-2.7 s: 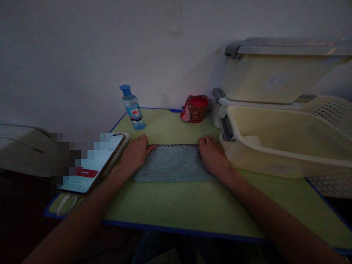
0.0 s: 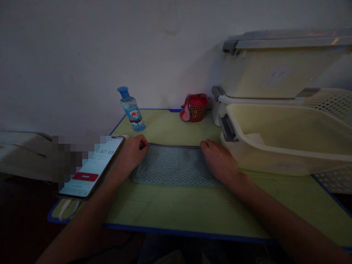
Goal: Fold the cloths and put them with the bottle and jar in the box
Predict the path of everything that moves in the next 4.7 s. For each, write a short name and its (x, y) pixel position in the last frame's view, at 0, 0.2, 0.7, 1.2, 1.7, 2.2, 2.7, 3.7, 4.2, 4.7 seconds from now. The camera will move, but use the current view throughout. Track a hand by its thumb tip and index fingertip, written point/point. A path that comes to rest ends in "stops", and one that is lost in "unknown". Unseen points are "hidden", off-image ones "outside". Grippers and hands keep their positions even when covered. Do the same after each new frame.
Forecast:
left hand: (147, 146)/(148, 147) (147, 146)/(148, 147) (146, 147)/(145, 150) (143, 148)/(147, 147) (149, 143)/(149, 143) (147, 143)/(150, 140) (146, 143)/(151, 141) (146, 140)/(148, 141) (140, 137)/(142, 136) (140, 137)/(143, 136)
right hand: (210, 150)/(204, 151) (210, 151)/(204, 151) (210, 150)/(204, 151) (209, 150)/(202, 148) (209, 151)/(202, 150) (206, 151)/(202, 154) (208, 151)/(202, 152) (210, 152)/(203, 153) (200, 153)/(200, 151) (199, 155)/(197, 154)

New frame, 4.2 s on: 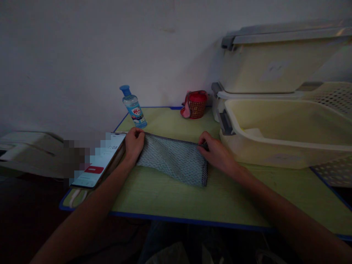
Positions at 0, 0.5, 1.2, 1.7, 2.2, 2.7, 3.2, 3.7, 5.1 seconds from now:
grey woven cloth mitt with loop: (171, 158) (172, 158) (171, 153) (173, 150) (174, 159) (170, 162) (170, 156) stops
left hand: (142, 133)/(144, 133) (142, 133)/(145, 132) (141, 132)/(143, 130) (143, 129)/(144, 128) (147, 130)/(148, 129) (167, 123)/(168, 123) (177, 122)/(180, 121) (181, 125)/(181, 127) (182, 132)/(181, 127)
right hand: (200, 147)/(199, 145) (199, 150)/(197, 149) (203, 143)/(199, 145) (200, 143)/(199, 144) (202, 150)/(197, 153) (195, 171)/(192, 174) (190, 174)/(188, 174) (190, 175)/(196, 178) (185, 148)/(186, 142)

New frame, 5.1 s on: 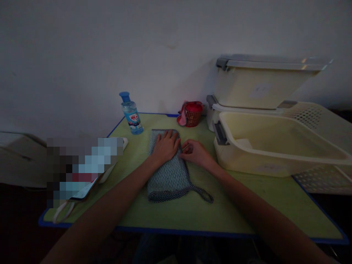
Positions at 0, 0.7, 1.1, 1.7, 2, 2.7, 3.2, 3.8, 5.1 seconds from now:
left hand: (179, 140)/(177, 134) (174, 136)/(171, 136) (176, 141)/(172, 138) (179, 144)/(175, 135) (186, 161)/(182, 141) (186, 161)/(185, 143) unknown
right hand: (180, 156)/(182, 150) (184, 157)/(183, 151) (185, 157)/(184, 153) (186, 156)/(185, 156) (187, 156)/(187, 155) (188, 169)/(192, 167) (191, 170)/(192, 169) (165, 187)/(154, 177) (179, 165)/(176, 146)

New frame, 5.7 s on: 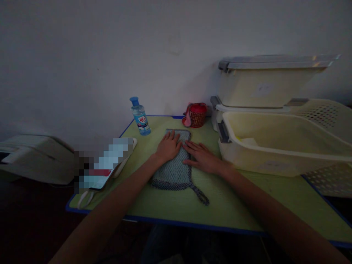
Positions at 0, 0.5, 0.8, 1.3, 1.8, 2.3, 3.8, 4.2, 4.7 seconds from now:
left hand: (180, 142)/(178, 134) (183, 152)/(183, 144) (188, 165)/(192, 169) (183, 166)/(190, 171) (182, 167)/(186, 172) (184, 164)/(187, 168) (187, 163)/(186, 166) stops
right hand: (182, 162)/(182, 145) (191, 157)/(189, 158) (194, 163)/(192, 167) (197, 166)/(197, 170) (197, 166)/(196, 170) (196, 166)/(193, 169) (195, 166)/(191, 166) stops

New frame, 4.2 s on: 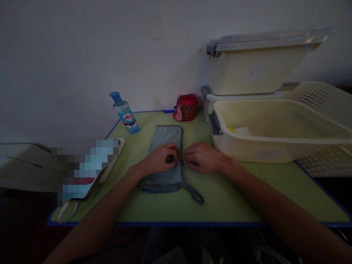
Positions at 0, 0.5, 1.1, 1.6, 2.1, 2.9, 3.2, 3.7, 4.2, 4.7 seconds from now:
left hand: (176, 161)/(177, 163) (177, 160)/(177, 162) (178, 160)/(179, 160) (178, 161)/(181, 162) (177, 159)/(180, 158) (152, 216)/(166, 197) (162, 199)/(168, 186) (166, 189)/(166, 188) (173, 187)/(167, 191) (168, 175)/(168, 174)

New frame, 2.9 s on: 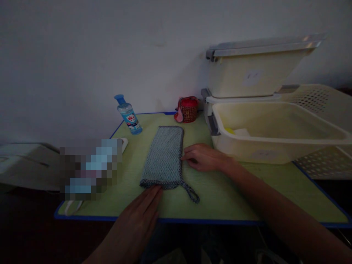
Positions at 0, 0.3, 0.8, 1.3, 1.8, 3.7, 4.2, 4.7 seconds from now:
grey woven cloth mitt with loop: (166, 156) (165, 155) (164, 154) (166, 153) stops
left hand: (153, 212)/(166, 194) (163, 196)/(168, 184) (166, 187)/(167, 187) (173, 185)/(168, 190) (168, 174)/(168, 173) unknown
right hand: (189, 161)/(185, 164) (189, 160)/(185, 164) (188, 160)/(182, 161) (188, 159)/(182, 161) (187, 159)/(181, 161) stops

